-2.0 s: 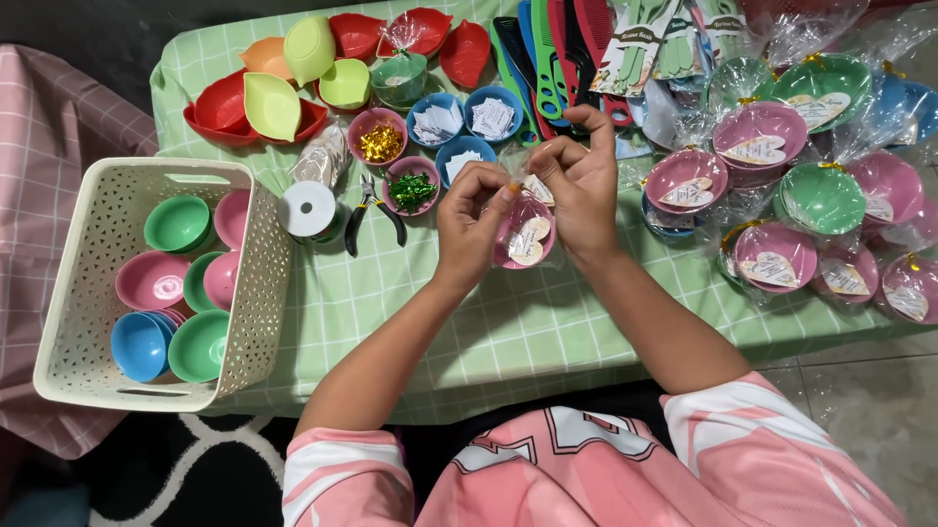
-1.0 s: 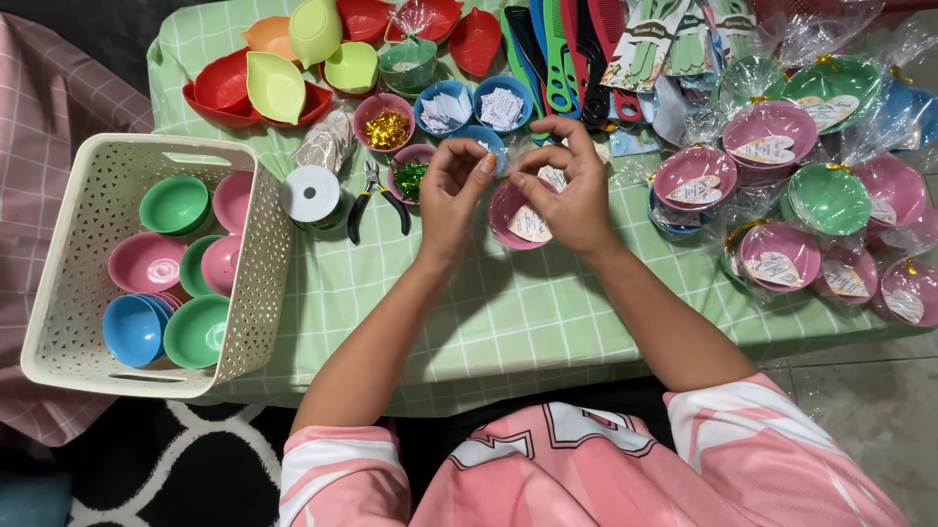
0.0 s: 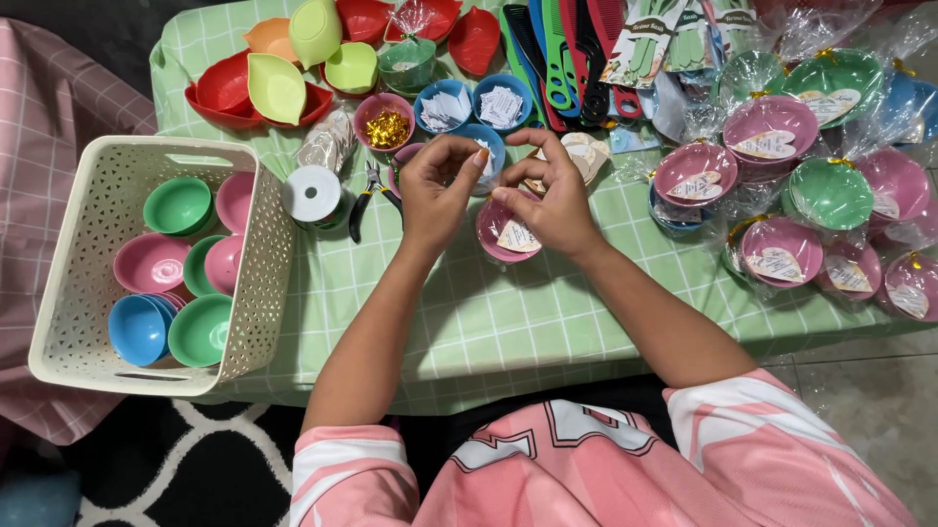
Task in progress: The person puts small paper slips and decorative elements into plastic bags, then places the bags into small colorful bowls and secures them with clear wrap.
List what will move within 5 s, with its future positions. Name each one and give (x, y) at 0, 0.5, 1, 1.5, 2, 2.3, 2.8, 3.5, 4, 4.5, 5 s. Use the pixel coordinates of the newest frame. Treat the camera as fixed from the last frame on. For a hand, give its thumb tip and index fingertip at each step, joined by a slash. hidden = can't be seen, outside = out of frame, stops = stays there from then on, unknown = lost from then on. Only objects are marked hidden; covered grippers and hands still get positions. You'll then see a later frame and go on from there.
small pink bowl with heart tag in clear wrap: (510, 228) (512, 203) (511, 208) (507, 218) (515, 226) (523, 230) (522, 235) (511, 220) (499, 209) (558, 226) (685, 280)
left hand: (484, 153)/(486, 151) (528, 187)/(497, 140) (505, 166)/(504, 164) (507, 177)/(507, 175) (528, 185)/(525, 189) (538, 192)/(533, 196) (530, 197)/(528, 203) (515, 176)/(510, 187) (490, 161)/(487, 176) (517, 176)/(531, 196) (529, 185)/(545, 181)
right hand: (492, 194)/(509, 139) (512, 161)/(519, 140) (526, 145)/(529, 146) (565, 120)/(560, 126) (521, 155)/(531, 153) (530, 150)/(544, 150) (510, 174)/(534, 119) (522, 157)/(540, 117) (508, 187)/(544, 113) (574, 249)/(568, 242) (677, 308)/(685, 293)

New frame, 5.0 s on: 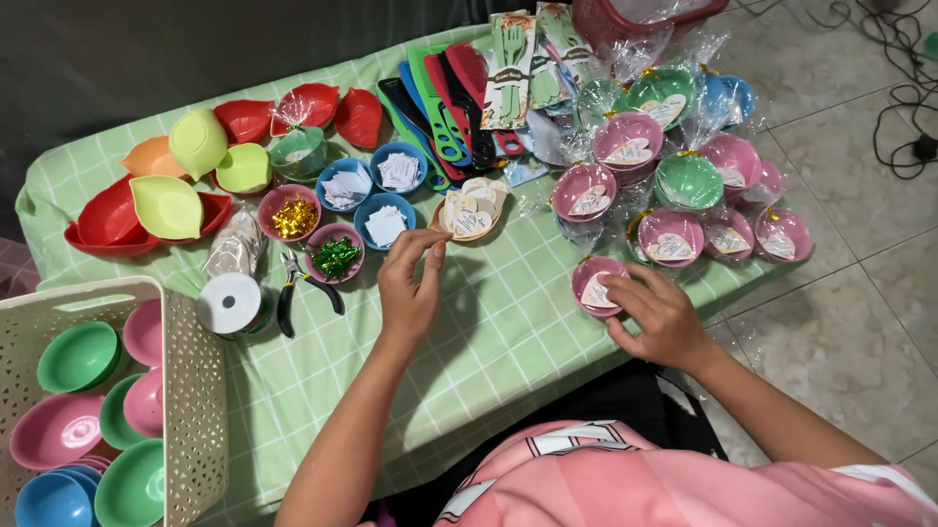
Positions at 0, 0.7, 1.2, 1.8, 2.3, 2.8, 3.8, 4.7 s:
clear plastic bag: hidden hidden hidden (659, 27) (441, 260) (426, 267) (447, 310) (443, 317)
left hand: (437, 242)/(450, 235) (440, 253)/(448, 246) (435, 255)/(444, 249) (437, 259)/(444, 248) (402, 245)/(406, 239) (388, 246)/(390, 237) (416, 265)/(412, 245) (34, 498)/(44, 476)

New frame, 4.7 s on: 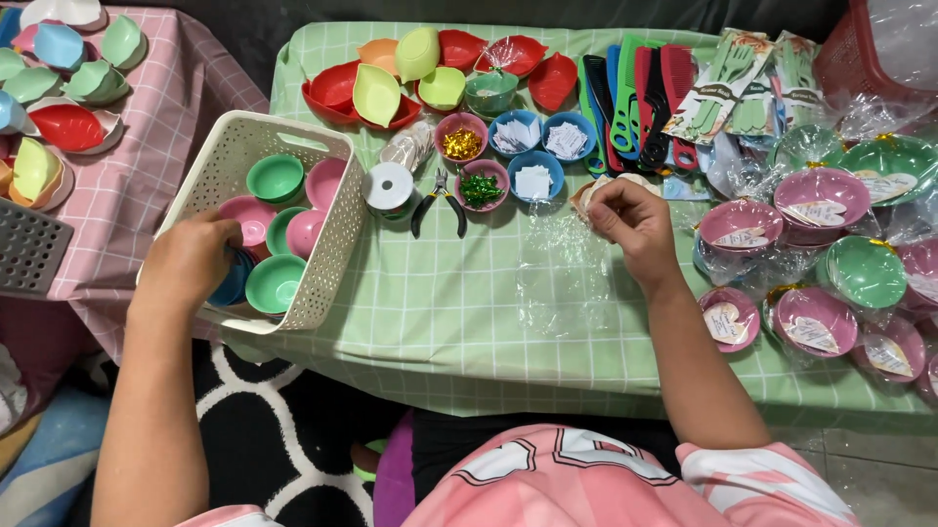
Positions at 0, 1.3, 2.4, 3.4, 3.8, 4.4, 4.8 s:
small blue plastic bowl: (227, 278) (548, 181) (554, 191) (555, 179) (549, 174) (557, 190) (566, 201)
clear plastic bag: (564, 271) (558, 267) (564, 266) (546, 243) (534, 234) (536, 249) (544, 257)
heart-shaped paper tag: hidden hidden hidden hidden hidden (615, 202) (624, 181)
left hand: (220, 254)/(230, 243) (516, 171)/(522, 152) (532, 177)/(539, 156) (526, 178)/(535, 148) (527, 166)/(540, 133) (531, 184)/(544, 156) (541, 193)/(552, 168)
right hand: (589, 206)/(593, 212) (561, 213)/(558, 211) (579, 200)/(596, 148) (630, 168)/(631, 145) (607, 216)/(619, 198) (612, 199)/(613, 190) (631, 173)/(656, 171)

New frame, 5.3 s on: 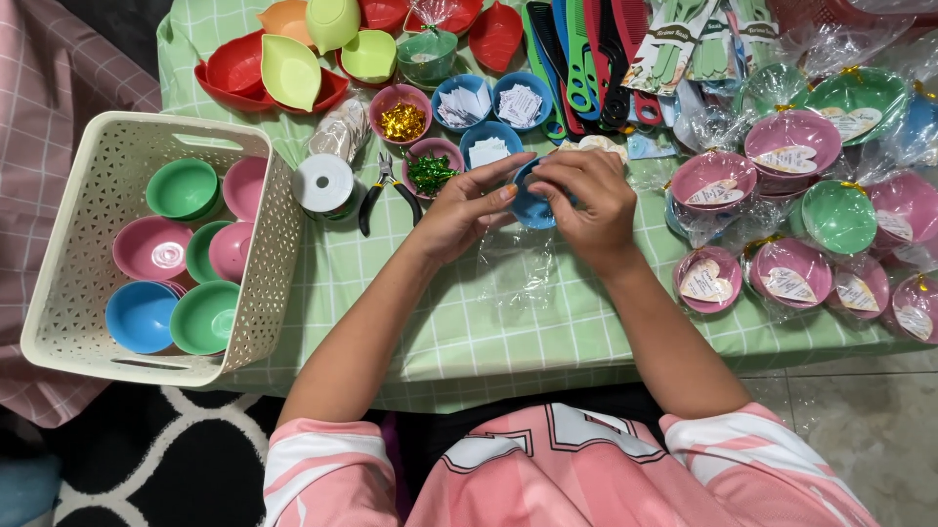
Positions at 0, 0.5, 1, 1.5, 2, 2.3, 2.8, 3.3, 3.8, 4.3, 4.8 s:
small blue plastic bowl: (536, 195) (522, 172) (516, 195) (533, 220) (527, 259) (494, 250) (477, 266) (500, 208) (487, 193) (521, 219) (515, 236)
clear plastic bag: (517, 255) (511, 240) (519, 252) (554, 266) (533, 264) (491, 243) (479, 250) (510, 203) (511, 172) (522, 198) (501, 209)
heart-shaped paper tag: (557, 162) (529, 170) (526, 188) (537, 215) (533, 250) (501, 243) (481, 263) (507, 213) (493, 196) (522, 227) (520, 243)
left hand: (518, 190)/(528, 154) (489, 167)/(500, 136) (488, 173)/(498, 157) (500, 188)/(495, 190) (508, 183)/(499, 185) (496, 170)/(488, 173) (491, 165)/(482, 166) (542, 230)/(503, 141) (533, 214)/(475, 127) (510, 173)/(500, 155) (509, 187)/(475, 131)
right hand: (528, 178)/(534, 169) (550, 172)/(538, 141) (550, 175)/(553, 177) (566, 169)/(562, 182) (548, 189)/(540, 194) (519, 218)/(520, 199) (507, 223)/(520, 218) (525, 192)/(555, 192) (519, 191)/(534, 140) (519, 195)/(529, 134) (509, 228)/(503, 160)

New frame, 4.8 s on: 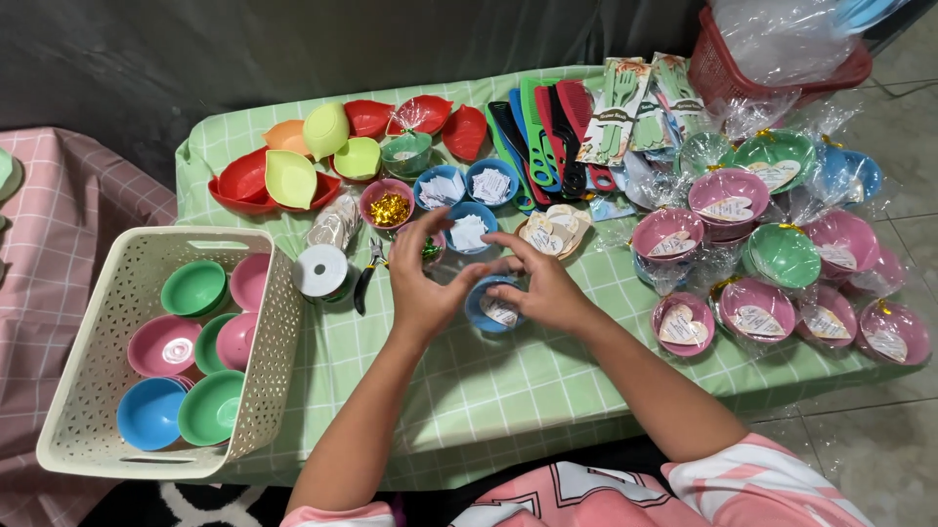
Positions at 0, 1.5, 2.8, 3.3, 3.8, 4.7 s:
clear plastic bag: (481, 281) (501, 281) (502, 270) (494, 263) (489, 259) (485, 266)
left hand: (484, 262)/(450, 218) (498, 259)/(498, 256) (506, 267)/(498, 258) (490, 255)/(488, 250) (486, 262)/(480, 241) (486, 258)/(485, 249)
right hand: (490, 298)/(479, 238) (517, 248)/(498, 261) (513, 246)/(500, 258) (498, 257)/(500, 273) (496, 261)/(497, 273) (491, 277)/(491, 274)

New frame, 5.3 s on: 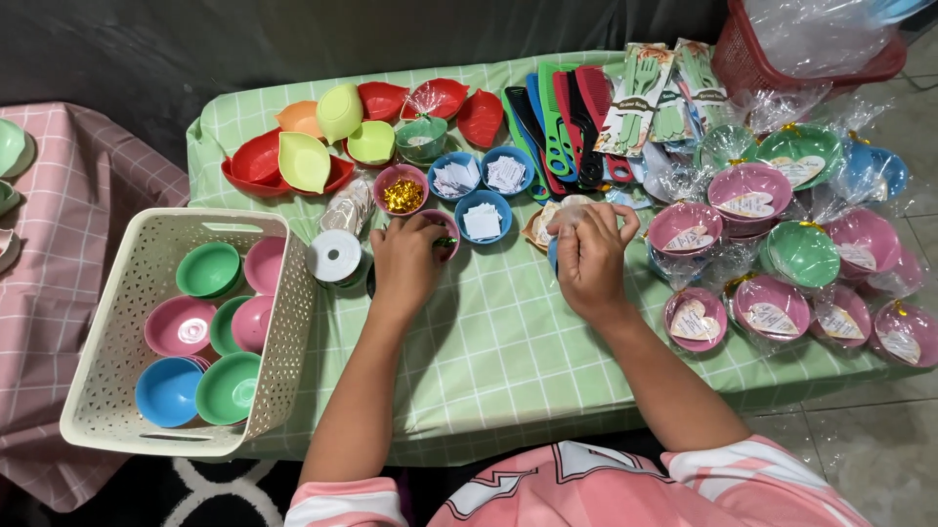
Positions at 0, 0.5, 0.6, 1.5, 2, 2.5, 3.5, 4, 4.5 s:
small blue plastic bowl: (557, 258) (558, 264) (556, 264) (552, 271) (543, 274) (517, 286) (531, 314) (533, 276) (533, 282)
clear plastic bag: (563, 227) (566, 231) (564, 231) (558, 239) (548, 243) (521, 264) (534, 310) (524, 265) (527, 271)
green twist tie: hidden hidden hidden hidden (417, 232) (502, 247) hidden hidden hidden
left hand: (444, 255)/(445, 239) (434, 236)/(453, 215) (430, 233)/(449, 213) (422, 247)/(423, 243) (412, 240)/(422, 237) (497, 245)/(497, 237) (522, 279)/(524, 276) (513, 256)/(514, 246) (515, 256)/(515, 246)
right hand: (567, 224)/(554, 238) (568, 230)/(554, 244) (566, 231)/(554, 245) (559, 235)/(549, 252) (547, 238)/(534, 256) (523, 251)/(500, 241) (516, 252)/(483, 234) (538, 231)/(524, 217) (529, 238)/(529, 224)

